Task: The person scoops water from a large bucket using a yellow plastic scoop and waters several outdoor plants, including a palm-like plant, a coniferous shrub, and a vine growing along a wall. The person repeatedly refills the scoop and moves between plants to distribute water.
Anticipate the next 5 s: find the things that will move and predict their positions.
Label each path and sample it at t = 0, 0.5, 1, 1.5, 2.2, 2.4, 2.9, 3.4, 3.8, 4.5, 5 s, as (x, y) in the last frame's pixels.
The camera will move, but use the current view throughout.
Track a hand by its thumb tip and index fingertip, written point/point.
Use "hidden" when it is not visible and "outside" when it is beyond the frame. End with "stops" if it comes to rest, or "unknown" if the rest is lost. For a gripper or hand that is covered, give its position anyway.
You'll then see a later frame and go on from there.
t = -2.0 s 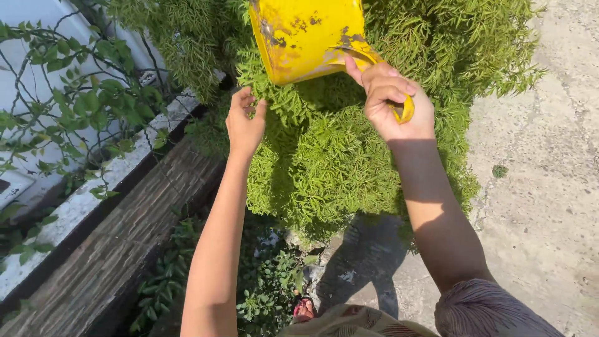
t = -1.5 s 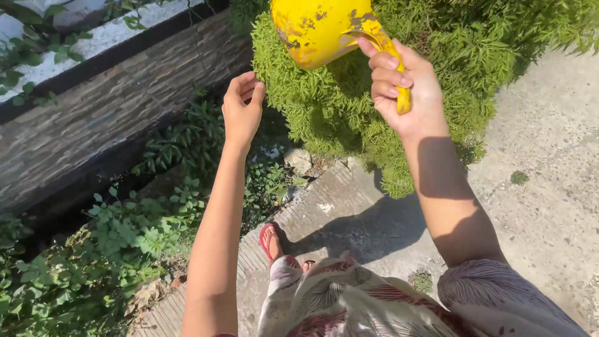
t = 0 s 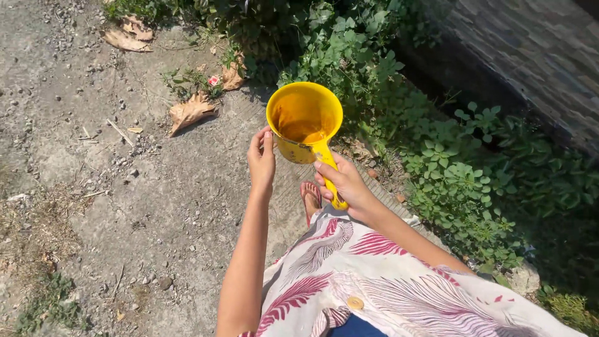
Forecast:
yellow plastic scoop: (305, 122) outside outside outside outside outside outside outside outside outside outside
left hand: (268, 130)/(269, 123) (213, 35)/(215, 32) outside outside outside outside outside outside outside outside outside
right hand: (315, 161)/(313, 156) (248, 45)/(253, 41) outside outside outside outside outside outside outside outside outside

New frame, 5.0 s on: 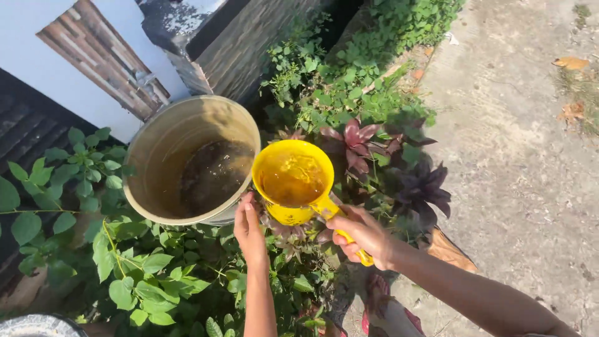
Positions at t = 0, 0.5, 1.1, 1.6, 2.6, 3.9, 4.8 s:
yellow plastic scoop: (293, 182) (486, 236) outside outside outside outside outside
left hand: (245, 204)/(250, 194) (436, 210)/(443, 213) outside outside outside outside outside
right hand: (323, 220)/(326, 224) (517, 297)/(510, 294) outside outside outside outside outside

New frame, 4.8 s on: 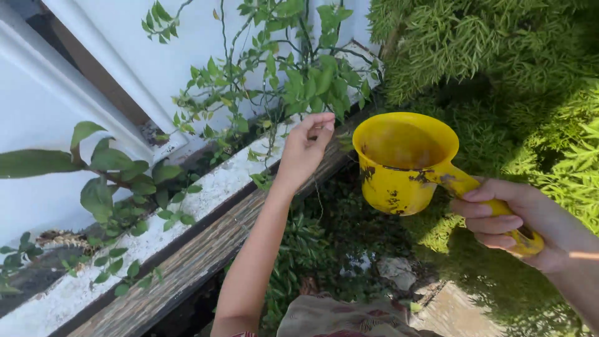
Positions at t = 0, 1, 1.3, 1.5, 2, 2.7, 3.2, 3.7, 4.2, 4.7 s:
yellow plastic scoop: (404, 163) outside outside outside outside outside outside outside outside (168, 40)
left hand: (330, 125)/(335, 117) outside outside outside outside outside outside (191, 20)/(190, 16) (142, 58)/(142, 54) (86, 103)/(86, 97)
right hand: (466, 198)/(480, 200) outside outside outside outside outside outside outside outside (196, 20)/(208, 12)

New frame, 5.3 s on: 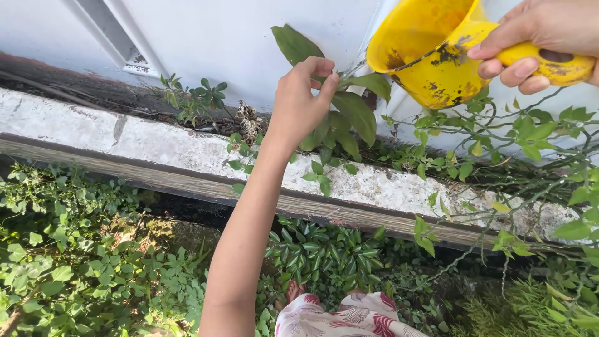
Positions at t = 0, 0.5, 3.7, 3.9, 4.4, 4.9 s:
yellow plastic scoop: (432, 52) (414, 47) (571, 114) (549, 107) outside (552, 164)
left hand: (334, 78)/(333, 69) (323, 82)/(321, 75) (476, 100)/(475, 95) (483, 106)/(481, 99) (481, 127)/(476, 120) (472, 186)/(469, 173)
right hand: (468, 57)/(491, 63) (448, 55)/(463, 59) (566, 96)/(580, 90) (571, 99)/(595, 104) (590, 149)/(564, 124) outside

